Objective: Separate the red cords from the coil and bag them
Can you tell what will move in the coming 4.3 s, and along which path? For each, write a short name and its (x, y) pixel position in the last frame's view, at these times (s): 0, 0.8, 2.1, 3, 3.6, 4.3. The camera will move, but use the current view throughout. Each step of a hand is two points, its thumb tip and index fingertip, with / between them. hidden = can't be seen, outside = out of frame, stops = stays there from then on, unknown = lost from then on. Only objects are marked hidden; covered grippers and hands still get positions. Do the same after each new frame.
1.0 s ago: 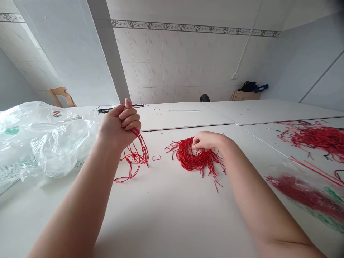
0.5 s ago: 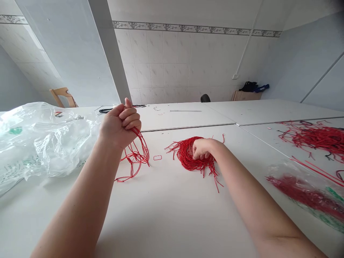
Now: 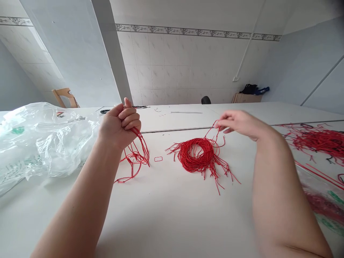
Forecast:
bunch of red cords: (136, 149) (138, 150) (156, 154) (156, 149) stops
red braided cord: (216, 130) (241, 94) (167, 139) hidden hidden hidden
left hand: (126, 107)/(124, 101) (130, 108)/(128, 102) (165, 117)/(174, 120) (157, 113)/(170, 113) (158, 115)/(171, 114) (150, 112)/(164, 107)
right hand: (216, 124)/(218, 125) (235, 100)/(239, 101) (169, 134)/(168, 135) (158, 134)/(156, 134) (159, 137)/(162, 141) (155, 140)/(167, 148)

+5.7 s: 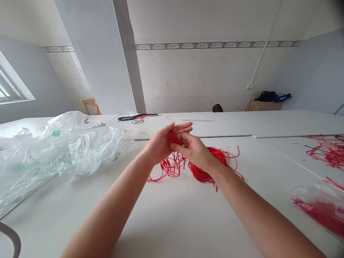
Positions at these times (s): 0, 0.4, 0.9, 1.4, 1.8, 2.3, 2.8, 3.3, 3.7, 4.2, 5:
bunch of red cords: (173, 156) (173, 156) (173, 156) (173, 156) (168, 152) (161, 154) stops
left hand: (175, 121)/(190, 125) (176, 121)/(191, 125) (175, 121)/(189, 124) (174, 121)/(189, 125) (164, 116)/(177, 115) (153, 117)/(156, 115) stops
right hand: (171, 144)/(171, 143) (173, 143)/(171, 144) (174, 143)/(170, 142) (176, 142)/(171, 141) (186, 138)/(186, 140) (211, 168)/(209, 167) (207, 169)/(206, 167) (208, 163)/(208, 165) (208, 170)/(206, 168) unknown

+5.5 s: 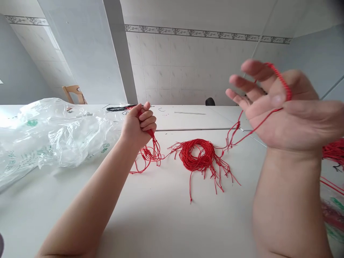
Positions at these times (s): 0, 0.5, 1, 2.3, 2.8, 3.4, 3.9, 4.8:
bunch of red cords: (151, 146) (152, 147) (156, 147) (161, 146) (160, 145) (162, 144) (148, 137) (146, 142)
red braided cord: (269, 100) (200, 109) (183, 127) (167, 133) hidden hidden hidden hidden
left hand: (144, 107)/(146, 105) (148, 107)/(151, 106) (162, 112)/(176, 120) (168, 113)/(180, 119) (161, 108)/(172, 106) (164, 107)/(177, 109) (137, 100)/(140, 90) (140, 101)/(140, 93)
right hand: (264, 107)/(273, 111) (195, 120)/(200, 121) (178, 117)/(179, 119) (168, 132)/(170, 115) (166, 128)/(167, 132) (163, 132)/(165, 139) (208, 137)/(206, 134) (205, 129)/(208, 132)

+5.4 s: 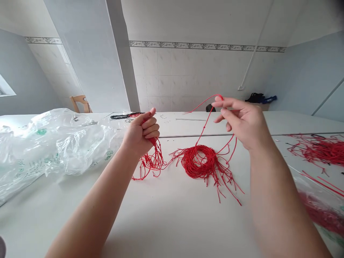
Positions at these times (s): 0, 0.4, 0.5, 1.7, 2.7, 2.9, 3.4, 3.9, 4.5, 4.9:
bunch of red cords: (153, 152) (156, 155) (157, 158) (163, 154) (164, 155) stops
red braided cord: (214, 106) (205, 102) (199, 98) hidden hidden hidden hidden hidden hidden hidden
left hand: (151, 115)/(152, 111) (162, 119)/(161, 118) (166, 122)/(170, 125) (162, 119)/(171, 119) (168, 121)/(180, 123) (168, 121)/(180, 123) (165, 121)/(178, 120) (167, 120)/(180, 121) stops
right hand: (221, 108)/(216, 104) (214, 111)/(205, 99) (208, 113)/(200, 97) (180, 131)/(178, 128) (164, 139)/(166, 143) (166, 138)/(166, 144) (168, 133)/(164, 137) (168, 135)/(168, 137) (165, 139)/(166, 139) (166, 140)/(166, 140)

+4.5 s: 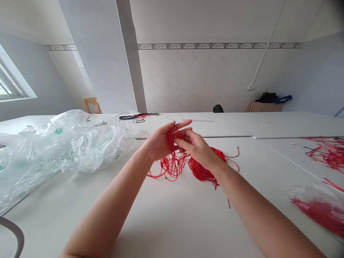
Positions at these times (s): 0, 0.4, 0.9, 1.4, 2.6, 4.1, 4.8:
bunch of red cords: (173, 156) (173, 156) (174, 156) (175, 156) (157, 148) (169, 154) (165, 155)
red braided cord: hidden hidden hidden hidden hidden (190, 132) (173, 132)
left hand: (177, 121)/(191, 123) (177, 122)/(191, 123) (178, 122)/(191, 124) (178, 122)/(191, 124) (153, 116)/(153, 112) (182, 127)/(189, 143) (171, 120)/(175, 121)
right hand: (174, 139)/(174, 139) (175, 141)/(174, 141) (175, 142)/(174, 141) (172, 142)/(172, 141) (210, 165)/(213, 164) (190, 123)/(192, 131) (175, 137)/(177, 145)

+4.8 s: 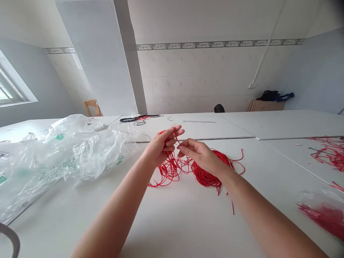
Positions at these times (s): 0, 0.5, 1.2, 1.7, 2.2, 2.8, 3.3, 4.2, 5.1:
bunch of red cords: (169, 163) (169, 161) (169, 158) (156, 152) (156, 153) stops
red braided cord: (177, 139) (177, 145) (177, 154) hidden hidden hidden hidden hidden hidden
left hand: (175, 127)/(179, 128) (172, 126)/(172, 126) (165, 125)/(171, 124) (139, 116)/(139, 117) (140, 115)/(137, 117) (144, 116)/(138, 117) (145, 116)/(140, 118) stops
right hand: (179, 145)/(181, 152) (177, 151)/(180, 158) (181, 159)/(183, 165) (222, 160)/(218, 160) (214, 175)/(211, 173) (216, 156)/(216, 158) (214, 173)/(211, 171) (214, 170)/(213, 171) (246, 126)/(246, 130)

